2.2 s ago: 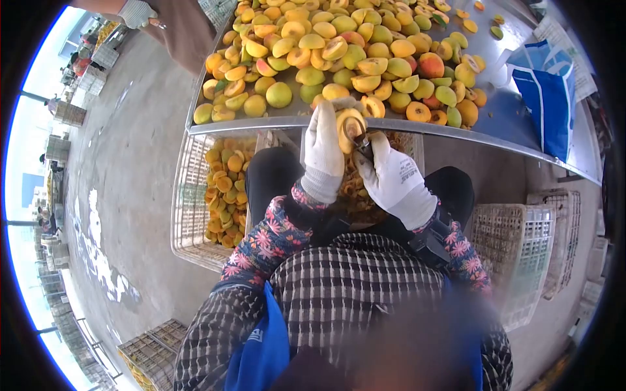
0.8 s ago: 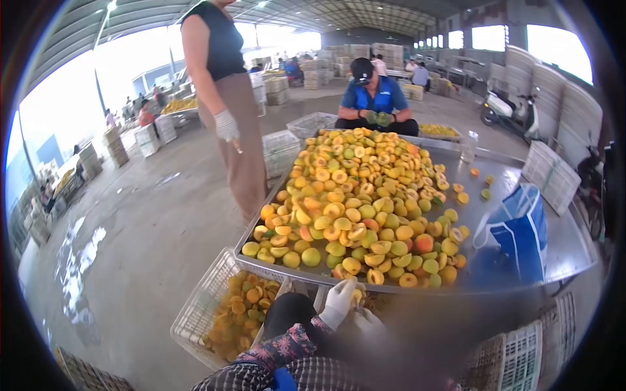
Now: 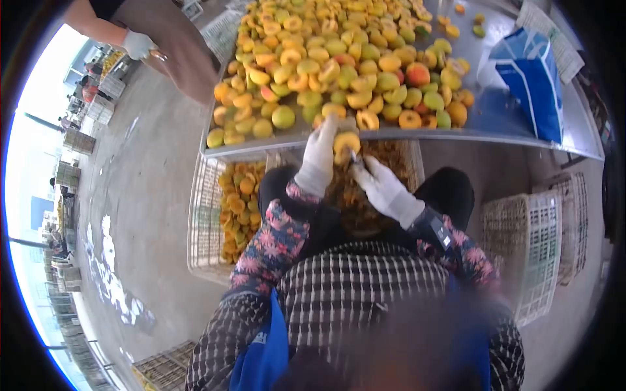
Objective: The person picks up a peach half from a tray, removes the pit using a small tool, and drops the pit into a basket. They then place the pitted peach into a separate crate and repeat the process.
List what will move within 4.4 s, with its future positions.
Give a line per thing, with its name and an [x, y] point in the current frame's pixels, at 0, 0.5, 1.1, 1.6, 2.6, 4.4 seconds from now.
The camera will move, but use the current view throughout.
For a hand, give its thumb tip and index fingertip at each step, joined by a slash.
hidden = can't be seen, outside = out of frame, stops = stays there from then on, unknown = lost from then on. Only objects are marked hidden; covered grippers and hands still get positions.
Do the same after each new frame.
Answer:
small metal pitting tool: [355, 159] [351, 176] [361, 186] [377, 197] [369, 195] hidden
yellow peach half: [346, 146] [347, 162] [361, 156] hidden hidden hidden
left hand: [325, 116]/[348, 124] [344, 127]/[357, 153] [364, 133]/[367, 148] [233, 142]/[224, 141] [230, 117]/[231, 110] [340, 131]/[356, 131]
right hand: [356, 170]/[355, 170] [346, 184]/[344, 192] [366, 175]/[360, 195] [376, 204]/[379, 183] [370, 206]/[371, 187] [359, 177]/[361, 157]

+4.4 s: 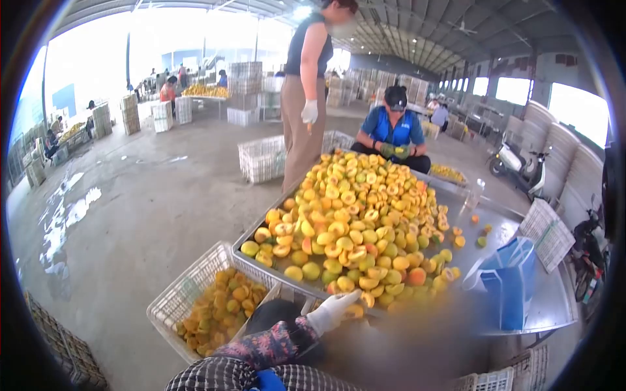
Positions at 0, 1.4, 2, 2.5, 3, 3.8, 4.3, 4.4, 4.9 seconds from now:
small metal pitting tool: hidden [356, 352] [351, 348] [356, 298] [352, 307] [343, 316] [357, 335] [358, 339] [344, 346]
orange peach half: hidden hidden [334, 245] [350, 285] [347, 296] [343, 301] [345, 302] [339, 296] hidden
left hand: [354, 298]/[362, 302] [300, 270]/[293, 260] [338, 243]/[337, 240] [339, 265]/[353, 268] [347, 283]/[354, 281] [346, 278]/[353, 292] [352, 291]/[354, 292] [342, 296]/[342, 297] [344, 250]/[342, 242]
right hand: [350, 332]/[357, 320] [354, 361]/[359, 347] [349, 357]/[353, 350] [354, 311]/[363, 299] [351, 320]/[360, 304] [339, 323]/[336, 314] [355, 341]/[356, 340] [357, 347]/[365, 346] [342, 354]/[349, 354]

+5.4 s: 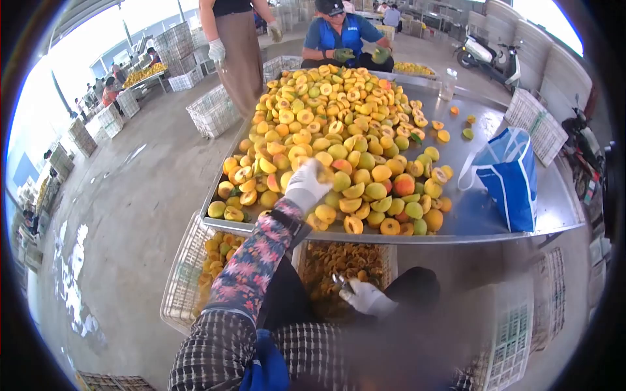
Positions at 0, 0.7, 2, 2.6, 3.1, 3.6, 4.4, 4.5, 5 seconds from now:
small metal pitting tool: [342, 283] [343, 253] [342, 259] [350, 291] [352, 288] [350, 283] [345, 242] [343, 244] [343, 254]
yellow peach half: [324, 174] [333, 237] [342, 245] hidden hidden hidden hidden hidden hidden
orange-yellow peach half: hidden [326, 198] [326, 198] [326, 198] [327, 192] [298, 197] [334, 232] [334, 233] [333, 241]
left hand: [330, 181]/[321, 166] [322, 216]/[335, 217] [337, 219]/[350, 230] [263, 220]/[259, 217] [337, 198]/[328, 186] [284, 181]/[298, 178] [319, 212]/[339, 213] [320, 213]/[338, 212] [311, 217]/[341, 227]
right hand: [343, 293]/[350, 289] [344, 263]/[352, 249] [342, 268]/[335, 277] [350, 303]/[348, 290] [354, 297]/[350, 280] [354, 292]/[352, 273] [348, 257]/[351, 240] [343, 258]/[348, 242] [341, 267]/[344, 252]

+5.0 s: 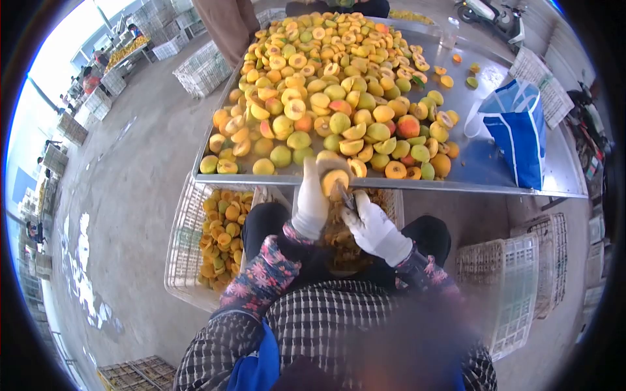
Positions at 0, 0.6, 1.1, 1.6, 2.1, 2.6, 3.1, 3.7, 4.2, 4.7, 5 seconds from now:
small metal pitting tool: [347, 199] [345, 206] [358, 220] [353, 234] [356, 221] [342, 187] [340, 185] [338, 188] [344, 182] [343, 192] [333, 197]
orange-yellow peach half: [335, 183] [338, 192] [341, 194] hidden hidden hidden hidden hidden hidden hidden hidden
large yellow-green peach half: [298, 141] [298, 141] [298, 141] [300, 140] [297, 136] [332, 170] [331, 169] [333, 168] [335, 169] [325, 180] [324, 183]
left hand: [309, 159]/[343, 168] [319, 155]/[346, 180] [342, 159]/[353, 180] [297, 141]/[289, 129] [280, 123]/[293, 120] [313, 158]/[327, 148] [313, 164]/[325, 150] [313, 172]/[321, 152] [309, 163]/[320, 146] [299, 160]/[326, 155] [301, 162]/[329, 163]
right hand: [346, 215]/[348, 197] [342, 216]/[341, 225] [365, 219]/[354, 230] [351, 246]/[359, 248] [357, 233]/[358, 227] [337, 202]/[348, 190] [338, 200]/[346, 183] [337, 203]/[345, 178] [339, 202]/[346, 186] [344, 207]/[348, 191] [335, 214]/[342, 195]

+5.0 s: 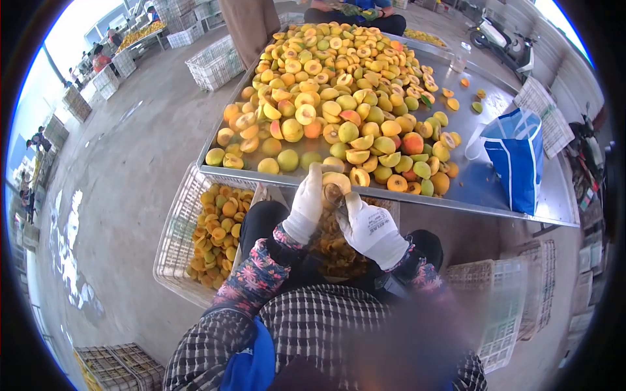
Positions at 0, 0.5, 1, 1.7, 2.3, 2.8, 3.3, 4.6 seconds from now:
small metal pitting tool: [339, 201] [348, 207] [348, 208] [341, 217] [348, 221] [352, 226] [349, 225] [345, 236]
large yellow-green peach half: [335, 186] [336, 194] [337, 196] [339, 203] [347, 206] [351, 206] [353, 207] [352, 220]
left hand: [313, 164]/[339, 168] [323, 168]/[339, 172] [315, 162]/[344, 170] [336, 175]/[346, 189] [344, 179]/[350, 192] [346, 184]/[358, 198] [352, 192]/[355, 198] [355, 198]/[355, 208]
right hand: [340, 218]/[348, 200] [346, 220]/[353, 207] [346, 221]/[353, 209] [340, 231]/[342, 216] [345, 233]/[352, 224] [349, 234]/[355, 230] [345, 237]/[353, 229] [341, 242]/[344, 231]

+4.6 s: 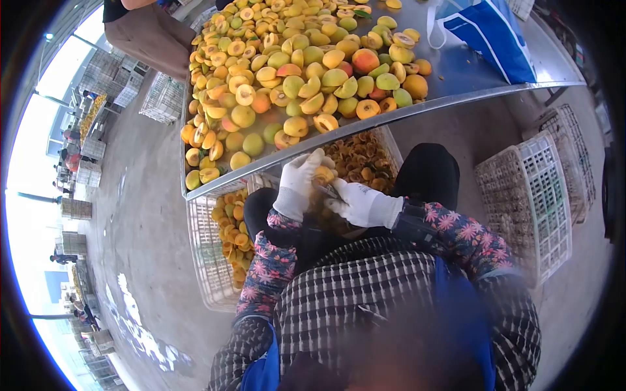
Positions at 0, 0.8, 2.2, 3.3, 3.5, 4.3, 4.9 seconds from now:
small metal pitting tool: [332, 193] [335, 183] outside [309, 155] [320, 162] [323, 175] [329, 181]
large yellow-green peach half: [324, 176] [333, 166] hidden hidden hidden hidden hidden
small green peach half: [273, 133] [273, 133] [231, 127] [293, 137] [301, 142] [310, 154] [317, 160]
left hand: [319, 150]/[327, 160] [329, 148]/[335, 150] [223, 128]/[225, 111] [264, 126]/[288, 117] [271, 126]/[297, 122] [285, 134]/[307, 135] [295, 135]/[314, 141]
right hand: [329, 201]/[330, 187] [336, 193]/[338, 205] outside [315, 170]/[316, 148] [321, 180]/[321, 155] [323, 188]/[322, 168] [330, 187]/[330, 168]

